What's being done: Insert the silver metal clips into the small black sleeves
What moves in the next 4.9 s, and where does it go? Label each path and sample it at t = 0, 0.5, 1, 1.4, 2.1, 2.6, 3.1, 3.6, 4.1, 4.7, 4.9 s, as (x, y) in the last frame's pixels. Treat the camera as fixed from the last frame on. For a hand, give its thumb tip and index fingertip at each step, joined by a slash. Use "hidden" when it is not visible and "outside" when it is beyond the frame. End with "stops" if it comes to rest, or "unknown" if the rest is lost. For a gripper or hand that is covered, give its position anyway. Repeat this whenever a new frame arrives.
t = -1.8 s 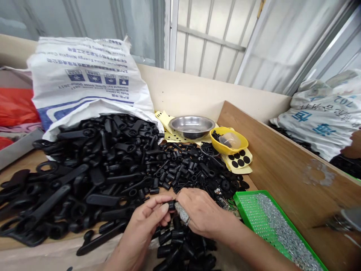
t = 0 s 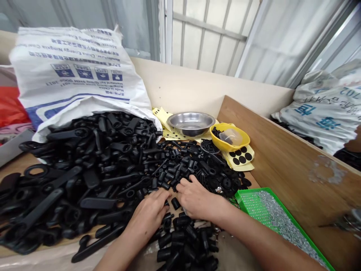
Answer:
small black sleeve: (166, 203) (180, 201) (185, 206) (186, 209) (188, 220) (191, 227) (188, 222) (190, 226) stops
left hand: (166, 206)/(175, 200) (181, 206)/(181, 196) (184, 208)/(181, 199) (186, 210)/(183, 204) (186, 222)/(191, 217) (185, 235)/(195, 226) (187, 226)/(191, 219) (188, 229)/(195, 224) (193, 228)/(194, 228) (191, 230)/(195, 226) (190, 229)/(196, 225)
right hand: (186, 204)/(184, 203) (192, 200)/(183, 201) (196, 201)/(188, 194) (195, 208)/(189, 208) (201, 225)/(193, 223) (201, 229)/(200, 243) (203, 233)/(201, 235) (202, 232)/(201, 243) (206, 238)/(204, 238) (203, 238)/(202, 243) (202, 233)/(202, 246)

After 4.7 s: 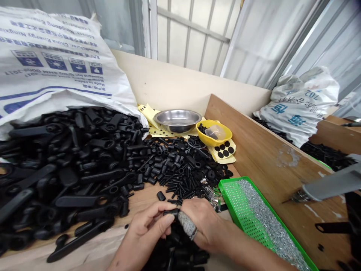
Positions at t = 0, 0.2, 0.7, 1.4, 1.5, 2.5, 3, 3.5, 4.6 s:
small black sleeve: (174, 214) (173, 214) (163, 205) hidden hidden hidden hidden hidden hidden
small black sleeve: (161, 196) (161, 196) (161, 196) (161, 196) (161, 196) (165, 188) (174, 192) (173, 212) (170, 222)
left hand: (173, 216)/(178, 212) (172, 215)/(178, 211) (164, 209)/(168, 203) (150, 202)/(156, 201) (143, 196)/(149, 193) (161, 193)/(166, 192) (175, 196)/(177, 190) (173, 218)/(179, 210) (169, 228)/(176, 218)
right hand: (185, 222)/(184, 227) (184, 218)/(184, 228) (180, 207)/(174, 211) (172, 199)/(172, 199) (172, 197)/(172, 197) (178, 179)/(176, 181) (184, 188)/(184, 190) (189, 214)/(184, 218) (182, 219)/(180, 228)

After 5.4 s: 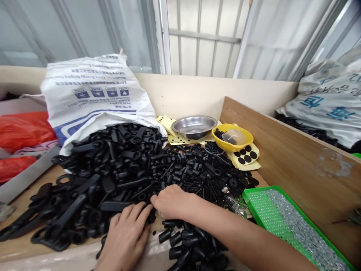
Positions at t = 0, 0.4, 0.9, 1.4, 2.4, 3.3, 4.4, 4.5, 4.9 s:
small black sleeve: hidden hidden hidden hidden (182, 205) (189, 227) hidden hidden hidden
left hand: (143, 221)/(151, 208) (159, 213)/(166, 204) (167, 206)/(170, 202) (165, 206)/(169, 202) (184, 209)/(188, 199) (189, 228)/(197, 220) (172, 205)/(179, 202) (175, 204)/(183, 202) (185, 198)/(187, 201)
right hand: (158, 207)/(155, 203) (178, 197)/(176, 195) (190, 193)/(189, 193) (185, 195)/(185, 195) (198, 205)/(193, 204) (204, 232)/(198, 234) (186, 203)/(185, 201) (189, 198)/(189, 198) (189, 196)/(189, 199)

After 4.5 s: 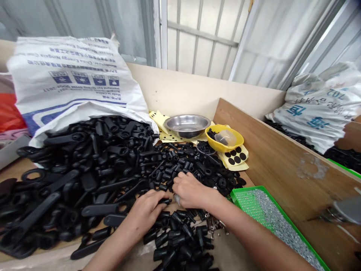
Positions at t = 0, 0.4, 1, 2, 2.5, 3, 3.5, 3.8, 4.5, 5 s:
small black sleeve: hidden hidden hidden (172, 208) (178, 217) (183, 223) (181, 224) (180, 225) (179, 223) hidden
left hand: (164, 204)/(172, 201) (174, 197)/(176, 200) (164, 199)/(169, 198) (174, 203)/(172, 200) (177, 212)/(179, 212) (183, 219)/(183, 217) (181, 221)/(179, 220) (181, 221)/(180, 224) (180, 222)/(179, 218) (179, 206)/(178, 203)
right hand: (179, 197)/(179, 197) (179, 195)/(178, 198) (187, 186)/(183, 191) (191, 216)/(187, 217) (190, 221)/(186, 218) (193, 233)/(190, 238) (190, 238)/(190, 238) (191, 239)/(191, 238) (187, 227)/(191, 245) (204, 209)/(197, 210)

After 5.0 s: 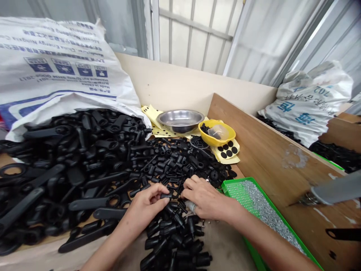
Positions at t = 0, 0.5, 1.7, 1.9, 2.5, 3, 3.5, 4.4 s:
small black sleeve: (166, 196) (170, 203) (171, 217) (173, 215) (175, 217) (174, 209) (173, 205) hidden
left hand: (170, 198)/(169, 195) (174, 204)/(175, 199) (171, 218)/(177, 215) (171, 215)/(175, 211) (175, 210)/(177, 213) (174, 207)/(174, 205) (170, 208)/(173, 204) (166, 195)/(167, 202)
right hand: (195, 200)/(188, 201) (182, 207)/(176, 210) (182, 218)/(181, 231) (187, 222)/(179, 225) (184, 225)/(182, 224) (183, 214)/(177, 218) (182, 213)/(176, 214) (188, 207)/(186, 201)

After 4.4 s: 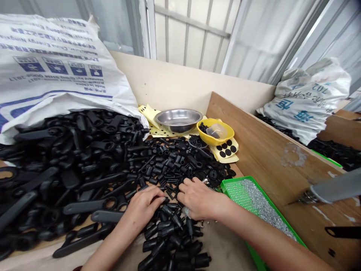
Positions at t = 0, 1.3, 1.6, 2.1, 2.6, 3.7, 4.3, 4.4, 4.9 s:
left hand: (164, 197)/(165, 204) (156, 192)/(164, 193) (157, 191)/(165, 193) (163, 192)/(170, 195) (168, 193)/(172, 194) (183, 202)/(186, 203) (198, 200)/(195, 200) (200, 199)/(197, 199) (189, 188)/(190, 193)
right hand: (186, 208)/(184, 201) (180, 197)/(177, 197) (182, 194)/(180, 192) (193, 195)/(187, 193) (195, 203)/(193, 201) (200, 205)/(197, 202) (208, 195)/(206, 196) (210, 193)/(207, 195) (206, 188)/(199, 189)

